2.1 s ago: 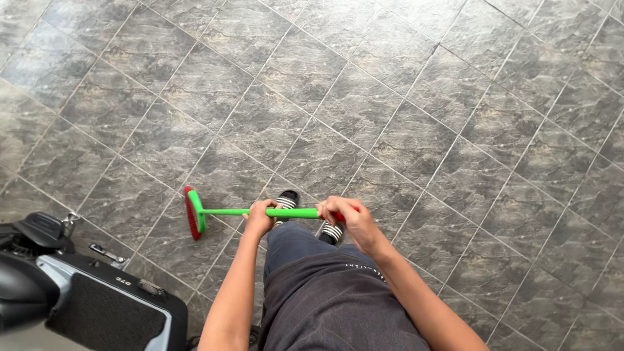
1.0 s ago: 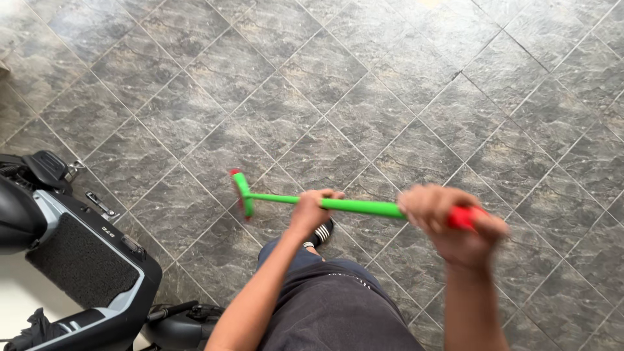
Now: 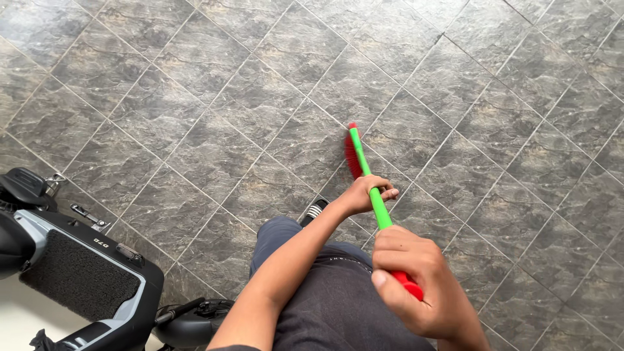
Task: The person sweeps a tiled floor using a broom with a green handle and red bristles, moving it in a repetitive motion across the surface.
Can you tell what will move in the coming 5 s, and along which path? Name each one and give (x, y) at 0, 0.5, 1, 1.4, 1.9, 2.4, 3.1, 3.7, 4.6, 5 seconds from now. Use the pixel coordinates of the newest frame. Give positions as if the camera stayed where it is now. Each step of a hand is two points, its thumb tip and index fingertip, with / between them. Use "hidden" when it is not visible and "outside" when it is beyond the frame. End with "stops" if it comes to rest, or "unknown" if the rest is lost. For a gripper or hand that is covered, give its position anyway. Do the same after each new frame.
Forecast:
green broom with red bristles: (375, 197) (292, 187) (178, 185) (252, 172) (239, 173) (172, 147) (314, 167) (289, 136) (276, 120) (302, 116)
left hand: (399, 193)/(393, 195) (319, 180)/(312, 185) (209, 181)/(207, 182) (293, 181)/(293, 179) (292, 191)/(281, 191) (203, 152)/(197, 154) (341, 188)/(342, 189) (311, 163)/(304, 158) (297, 156)/(293, 154) (322, 157)/(320, 152)
right hand: (377, 284)/(392, 281) (472, 218)/(442, 247) (205, 168)/(215, 194) (273, 202)/(276, 239) (185, 280)/(220, 297) (226, 143)/(221, 164) (274, 195)/(289, 222) (389, 235)/(367, 246) (281, 156)/(259, 176) (181, 83)/(194, 107)

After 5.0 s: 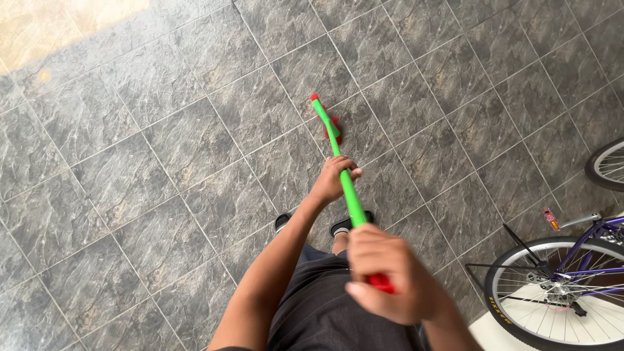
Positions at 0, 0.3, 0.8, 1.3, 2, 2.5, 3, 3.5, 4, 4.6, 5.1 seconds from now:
green broom with red bristles: (347, 181) (347, 197) (312, 208) (399, 156) (458, 196) (431, 154) (410, 178) (251, 259) (310, 190) (280, 222) (202, 273)
left hand: (361, 173)/(354, 173) (361, 198)/(348, 197) (316, 203)/(310, 203) (401, 155)/(399, 153) (441, 207)/(431, 209) (424, 155)/(416, 152) (397, 186)/(395, 180) (260, 244)/(256, 252) (337, 174)/(333, 175) (318, 204)/(305, 208) (219, 253)/(217, 261)
right hand: (355, 289)/(378, 284) (554, 230)/(507, 248) (399, 162)/(396, 183) (451, 208)/(453, 212) outside (468, 217)/(473, 221) outside/(585, 212) (296, 213)/(313, 229) (346, 239)/(362, 255) (422, 284)/(423, 293) (226, 238)/(244, 249)

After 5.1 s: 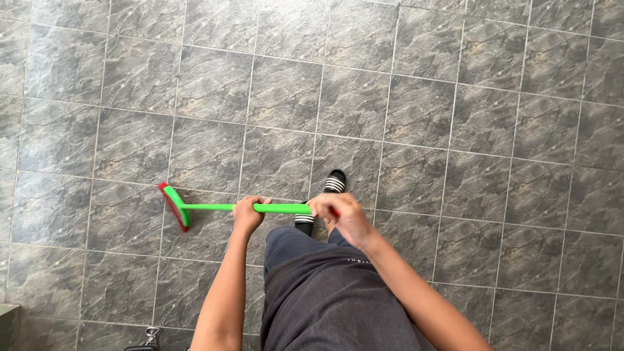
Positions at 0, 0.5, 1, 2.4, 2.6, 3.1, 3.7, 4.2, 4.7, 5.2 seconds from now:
green broom with red bristles: (261, 208) (396, 155) (450, 128) (298, 112) (345, 109) (355, 90) (202, 96) (308, 88) (362, 102) (289, 147)
left hand: (272, 200)/(263, 205) (402, 161)/(398, 163) (458, 148)/(436, 152) (325, 127)/(319, 126) (372, 132)/(368, 133) (382, 132)/(366, 132) (225, 109)/(214, 115) (331, 128)/(326, 129) (375, 147)/(364, 143) (290, 163)/(287, 159)
right hand: (322, 198)/(329, 217) (503, 172)/(514, 209) outside/(592, 202) (375, 104)/(370, 125) (381, 110)/(382, 122) (437, 79)/(415, 124) (262, 82)/(262, 102) (355, 78)/(352, 100) (327, 127)/(341, 167) (385, 174)/(366, 190)

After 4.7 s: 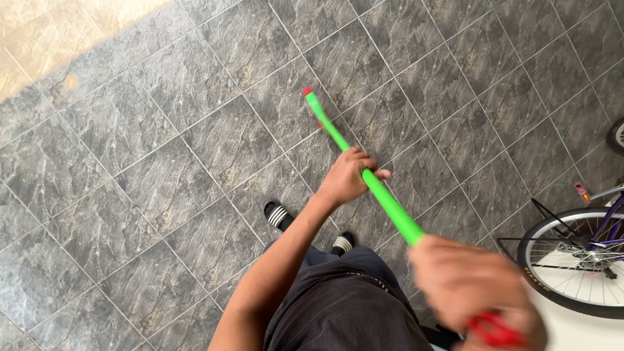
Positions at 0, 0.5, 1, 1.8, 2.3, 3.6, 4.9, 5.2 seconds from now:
green broom with red bristles: (371, 178) (314, 224) (447, 247) (492, 313) (459, 238) outside outside outside
left hand: (387, 178)/(371, 175) (312, 220)/(305, 217) (438, 229)/(423, 231) (469, 294)/(451, 299) (432, 229)/(430, 206) (523, 346)/(512, 340) (533, 336)/(522, 326) (491, 342)/(494, 344)
right hand: (468, 343)/(466, 322) (422, 205)/(419, 229) (520, 340)/outside outside (492, 339)/outside outside outside outside

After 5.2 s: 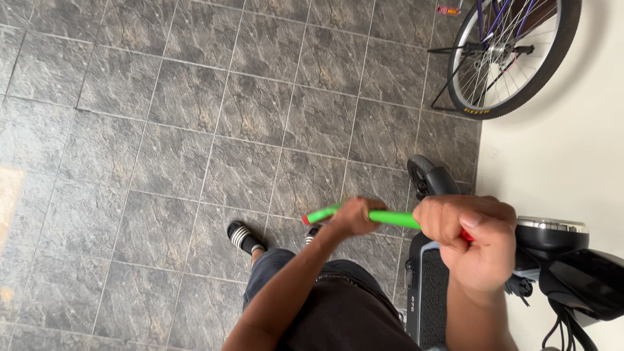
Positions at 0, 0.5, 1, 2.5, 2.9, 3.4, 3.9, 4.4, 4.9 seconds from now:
green broom with red bristles: (377, 216) (315, 177) (340, 169) (353, 275) outside outside (348, 282) outside (362, 310)
left hand: (379, 216)/(386, 215) (325, 175)/(314, 161) (350, 178)/(340, 181) (347, 263)/(342, 262) outside (354, 333)/(351, 325) (351, 263)/(346, 254) outside (351, 305)/(349, 297)
right hand: (469, 212)/(466, 243) (352, 240)/(356, 243) (423, 248)/(440, 273) outside outside outside outside outside outside

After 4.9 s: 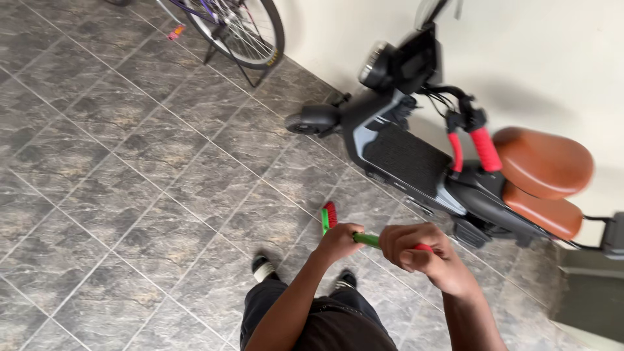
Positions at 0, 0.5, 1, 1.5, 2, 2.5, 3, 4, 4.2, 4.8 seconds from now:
green broom with red bristles: (361, 238) (239, 207) (194, 184) (331, 140) (290, 127) (187, 161) (204, 226) outside outside outside
left hand: (365, 242)/(358, 242) (258, 209)/(255, 208) (220, 180)/(219, 191) (351, 156)/(353, 156) (304, 136)/(299, 147) (219, 175)/(190, 164) (224, 211)/(230, 229) (150, 325)/(167, 327) (140, 345)/(154, 348) outside
right hand: (408, 258)/(417, 268) (290, 202)/(292, 224) (241, 164)/(249, 188) (329, 104)/(353, 124) (353, 78)/(363, 98) (223, 147)/(242, 150) (221, 128)/(238, 121) outside outside outside

